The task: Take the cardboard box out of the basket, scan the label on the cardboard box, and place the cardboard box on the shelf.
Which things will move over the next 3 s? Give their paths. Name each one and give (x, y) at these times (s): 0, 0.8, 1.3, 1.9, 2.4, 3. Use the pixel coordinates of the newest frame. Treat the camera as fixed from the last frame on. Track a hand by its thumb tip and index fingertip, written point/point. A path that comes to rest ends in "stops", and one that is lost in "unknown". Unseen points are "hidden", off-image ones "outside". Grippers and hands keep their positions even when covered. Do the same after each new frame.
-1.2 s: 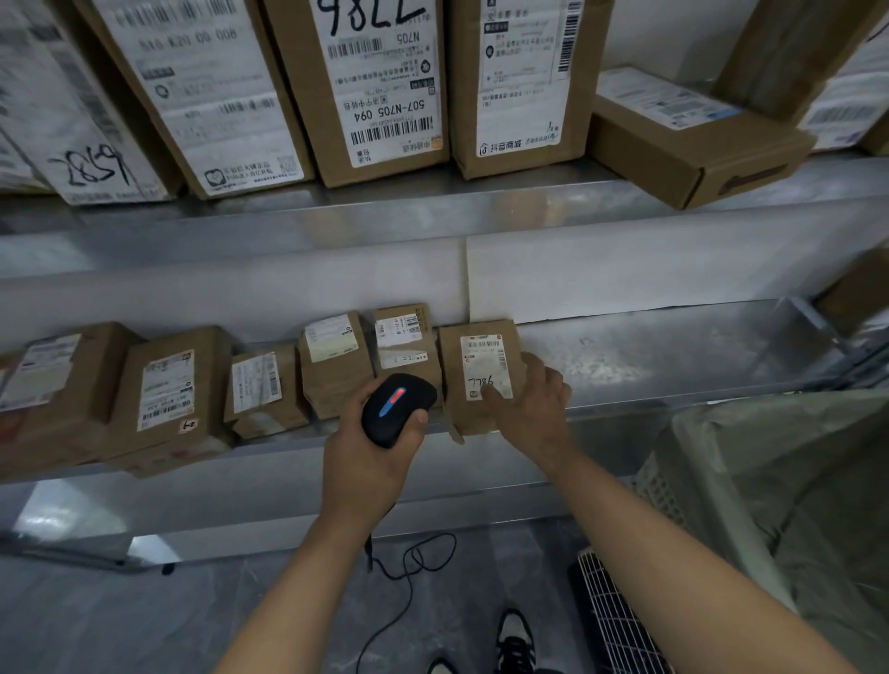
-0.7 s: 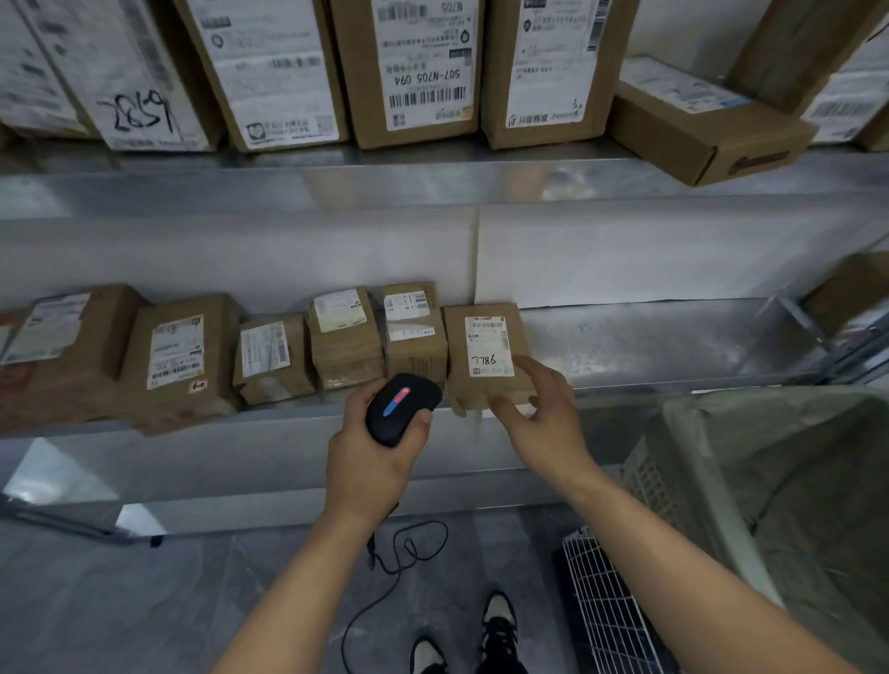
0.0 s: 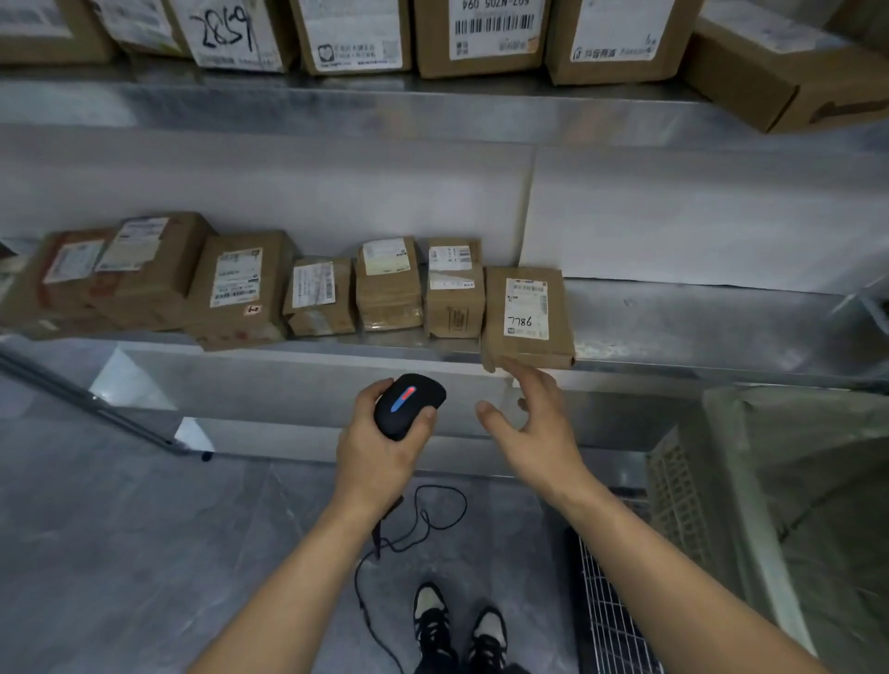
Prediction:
black corded barcode scanner: (407, 403) (387, 447) (401, 413) (406, 393) (405, 390) (407, 383)
left hand: (432, 407)/(399, 382) (401, 451)/(374, 434) (413, 415)/(389, 404) (419, 388)/(397, 389) (419, 386)/(391, 384) (422, 378)/(395, 381)
right hand: (481, 399)/(499, 356) (430, 469)/(436, 437) (430, 458)/(430, 439) (422, 443)/(423, 423) (424, 438)/(425, 418) (434, 441)/(434, 421)

